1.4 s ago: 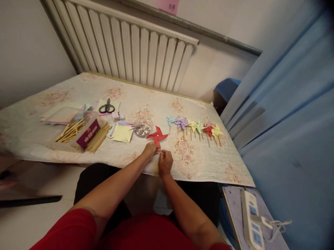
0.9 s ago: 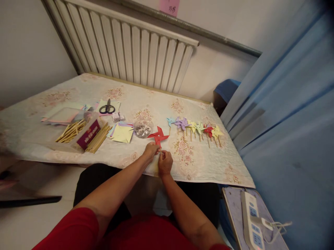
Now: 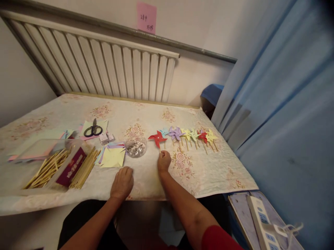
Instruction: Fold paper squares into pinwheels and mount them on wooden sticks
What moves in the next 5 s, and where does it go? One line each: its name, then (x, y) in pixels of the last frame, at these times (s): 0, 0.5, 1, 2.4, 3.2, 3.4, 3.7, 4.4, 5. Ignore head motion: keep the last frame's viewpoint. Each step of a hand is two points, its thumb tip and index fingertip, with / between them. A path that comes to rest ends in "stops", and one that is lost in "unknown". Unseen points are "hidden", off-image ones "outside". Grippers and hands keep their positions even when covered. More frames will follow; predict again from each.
red paper pinwheel on a stick: (158, 139) (158, 131) (157, 131) (157, 133) stops
yellow paper square with slits: (113, 158) (113, 158) (113, 158) (113, 158) (113, 158) (113, 158) (113, 158) (112, 160) (128, 165)
right hand: (162, 155)/(161, 153) (159, 144)/(158, 142) (159, 143)/(158, 141) (159, 145)/(157, 144) (155, 164)/(152, 162) (151, 171)/(148, 170) (142, 170)/(139, 169) (125, 165)/(122, 163) (143, 160)/(143, 164)

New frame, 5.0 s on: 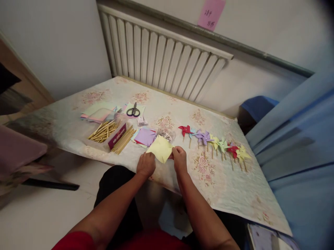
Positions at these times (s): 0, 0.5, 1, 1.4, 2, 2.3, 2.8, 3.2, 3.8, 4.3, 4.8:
yellow paper square with slits: (160, 149) (174, 167) stops
right hand: (173, 149)/(172, 152) (194, 161)/(190, 161) (175, 151)/(173, 151) (172, 151)/(174, 148) (172, 150)/(175, 145) (172, 149)/(175, 144) (173, 146)/(175, 144) (175, 143)/(176, 144) (175, 149)/(172, 150) (173, 149)/(171, 147) (174, 146)/(173, 144)

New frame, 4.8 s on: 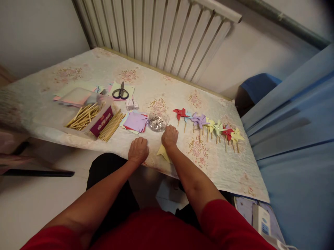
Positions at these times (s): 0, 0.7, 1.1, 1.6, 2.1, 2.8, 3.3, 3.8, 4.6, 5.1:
yellow paper square with slits: (163, 151) (163, 151) (163, 151) (163, 151) (163, 151) (163, 151) (163, 151) (163, 151) (173, 146) (173, 140)
left hand: (145, 146)/(145, 145) (145, 145)/(145, 145) (145, 145)/(146, 144) (146, 145)/(146, 144) (146, 145)/(146, 144) (146, 146)/(146, 144) (146, 145)/(146, 144) (147, 143)/(147, 143) (170, 143)/(166, 143) (171, 139)/(169, 140)
right hand: (167, 131)/(166, 129) (172, 126)/(170, 129) (166, 141)/(168, 135) (168, 142)/(170, 136) (175, 147)/(176, 141) (161, 141)/(164, 135) (160, 139)/(165, 134) (185, 154)/(183, 151) stops

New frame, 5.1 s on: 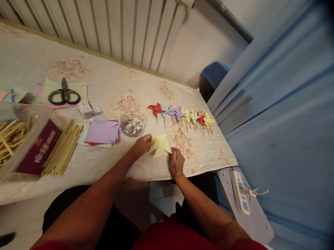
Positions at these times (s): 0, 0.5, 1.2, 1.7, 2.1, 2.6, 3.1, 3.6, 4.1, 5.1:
yellow paper square with slits: (160, 145) (164, 149) (163, 151) (166, 149) (161, 150) (159, 151) (157, 151) (157, 150) (157, 148) (152, 145)
left hand: (155, 143)/(153, 144) (157, 143)/(157, 144) (158, 144)/(157, 139) (161, 150)/(163, 147) (160, 148)/(157, 149) (159, 147)/(156, 150) (158, 147)/(155, 150) (158, 148)/(155, 151) (152, 135)/(154, 141) (159, 145)/(160, 145)
right hand: (174, 151)/(171, 149) (179, 145)/(169, 150) (167, 146)/(167, 143) (168, 143)/(168, 140) (164, 145)/(164, 143) (162, 148)/(161, 144) (161, 148)/(161, 145) (160, 149)/(161, 143) (162, 147)/(163, 142) (158, 144)/(160, 139)

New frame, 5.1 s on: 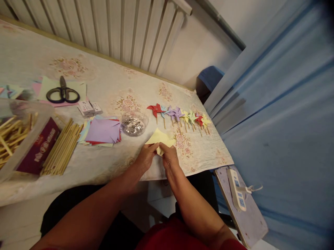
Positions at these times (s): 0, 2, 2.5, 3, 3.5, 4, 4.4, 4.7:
right hand: (160, 143)/(161, 138) (162, 147)/(161, 149) (161, 146)/(161, 149) (161, 145)/(161, 149) (161, 145)/(161, 150) (161, 145)/(161, 150) (164, 146)/(164, 148) (178, 138)/(176, 142)

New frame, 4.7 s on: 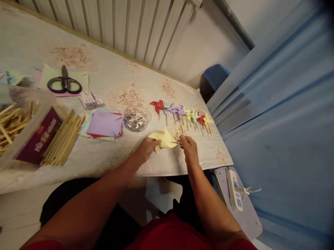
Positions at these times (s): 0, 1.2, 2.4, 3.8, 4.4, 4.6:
right hand: (181, 136)/(178, 139) (167, 142)/(166, 137) (161, 138)/(162, 135) (163, 142)/(163, 145) stops

